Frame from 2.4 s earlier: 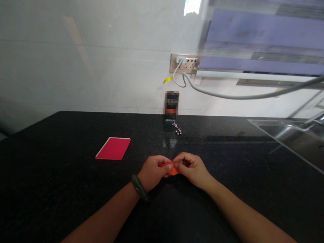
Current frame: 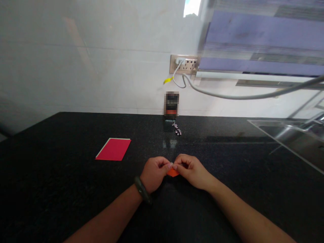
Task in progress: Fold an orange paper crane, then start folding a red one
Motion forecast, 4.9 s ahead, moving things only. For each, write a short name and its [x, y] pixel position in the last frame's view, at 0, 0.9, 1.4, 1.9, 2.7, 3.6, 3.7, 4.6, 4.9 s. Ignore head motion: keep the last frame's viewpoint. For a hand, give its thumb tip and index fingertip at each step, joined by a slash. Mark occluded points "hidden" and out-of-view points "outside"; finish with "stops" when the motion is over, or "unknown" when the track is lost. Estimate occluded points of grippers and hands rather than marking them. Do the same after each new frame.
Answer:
folded orange origami paper: [172, 171] [170, 166] [168, 166] [168, 156] [171, 164] [169, 165] [169, 165] [169, 166] [170, 169]
left hand: [173, 164]/[172, 169] [171, 159]/[170, 165] [173, 160]/[169, 165] [165, 154]/[166, 157] [175, 164]/[174, 163] [173, 164]/[172, 165] stops
right hand: [174, 166]/[175, 170] [172, 173]/[169, 170] [171, 168]/[170, 171] [172, 162]/[175, 156] [177, 161]/[175, 166] [178, 168]/[170, 164] [178, 169]/[170, 165] [173, 167]/[174, 171] [174, 167]/[175, 173]

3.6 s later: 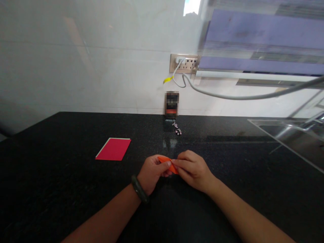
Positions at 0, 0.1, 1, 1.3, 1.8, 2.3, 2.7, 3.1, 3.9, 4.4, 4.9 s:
folded orange origami paper: [170, 165] [170, 165] [169, 165] [170, 168] [170, 168] [173, 159] [171, 162] [171, 161] [170, 160] stops
left hand: [174, 163]/[172, 165] [174, 164]/[173, 166] [174, 161]/[173, 164] [173, 163]/[172, 167] [171, 157]/[172, 166] [174, 160]/[173, 164] [173, 161]/[173, 166] [173, 163]/[176, 163] [173, 163]/[177, 166] [173, 163]/[175, 168] [174, 164]/[176, 171]
right hand: [178, 167]/[170, 164] [178, 168]/[170, 164] [173, 166]/[174, 170] [174, 166]/[176, 173] [175, 165]/[176, 172] [176, 157]/[178, 163] [175, 162]/[174, 160] [175, 161]/[175, 161] [175, 163]/[175, 166] [176, 161]/[176, 163] [177, 161]/[174, 163]

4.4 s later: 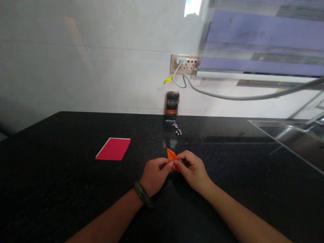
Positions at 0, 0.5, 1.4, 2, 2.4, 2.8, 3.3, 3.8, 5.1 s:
left hand: [173, 164]/[175, 169] [174, 164]/[176, 172] [171, 161]/[174, 169] [172, 162]/[175, 169] [170, 163]/[174, 168] [170, 163]/[173, 171] [170, 161]/[173, 169] [171, 163]/[173, 167] [173, 161]/[173, 162]
right hand: [176, 161]/[176, 163] [177, 161]/[174, 163] [174, 165]/[169, 164] [175, 164]/[169, 162] [175, 164]/[169, 162] [177, 161]/[172, 162] [177, 160]/[175, 160] [175, 161]/[176, 164] [174, 167]/[169, 166]

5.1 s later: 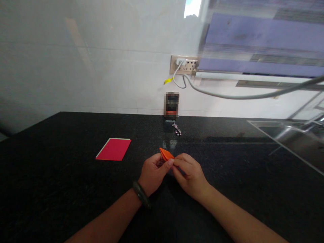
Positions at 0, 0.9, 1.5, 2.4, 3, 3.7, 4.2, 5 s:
left hand: [173, 161]/[172, 161] [169, 160]/[171, 165] [169, 159]/[169, 167] [170, 159]/[169, 169] [171, 159]/[171, 165] [175, 161]/[173, 164] [174, 159]/[172, 164] [172, 159]/[172, 161]
right hand: [174, 166]/[169, 166] [174, 161]/[173, 166] [173, 161]/[173, 165] [171, 162]/[173, 164] [171, 162]/[173, 159] [172, 160]/[175, 164] [171, 163]/[171, 164] [171, 164]/[174, 165]

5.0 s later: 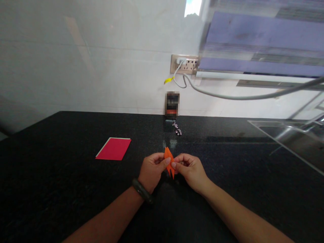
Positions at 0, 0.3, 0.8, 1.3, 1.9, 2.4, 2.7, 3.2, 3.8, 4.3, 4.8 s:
folded orange origami paper: [170, 163] [169, 165] [166, 169] [172, 161] [171, 160] [173, 159] [176, 161] [175, 162] [180, 159] [176, 160] [178, 165]
left hand: [173, 159]/[173, 161] [168, 155]/[169, 163] [164, 151]/[165, 165] [178, 163]/[177, 166] [175, 161]/[174, 170] [177, 164]/[178, 169] [177, 167]/[178, 175] [181, 172]/[181, 179] [179, 169]/[175, 181] [178, 169]/[179, 177] [179, 170]/[177, 182]
right hand: [171, 164]/[174, 165] [170, 165]/[173, 165] [167, 171]/[171, 171] [173, 161]/[176, 162] [173, 161]/[176, 162] [174, 159]/[178, 161] [171, 161]/[174, 164] [171, 165]/[178, 171] [177, 158]/[183, 165] [172, 164]/[173, 166] [191, 145]/[191, 150]

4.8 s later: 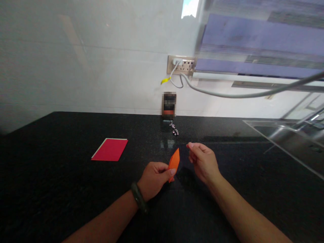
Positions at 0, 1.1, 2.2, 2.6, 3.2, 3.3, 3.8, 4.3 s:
left hand: [176, 170]/[174, 182] [174, 166]/[175, 165] [175, 165]/[176, 170] [174, 163]/[177, 170] [174, 163]/[176, 167] [173, 162]/[175, 165] [171, 162]/[172, 167] [170, 159]/[171, 166]
right hand: [188, 145]/[187, 149] [171, 161]/[174, 161] [173, 165]/[170, 164] [177, 166]/[170, 166] [178, 166]/[170, 167] [176, 162]/[174, 157] [171, 162]/[172, 165] [170, 162]/[175, 166]

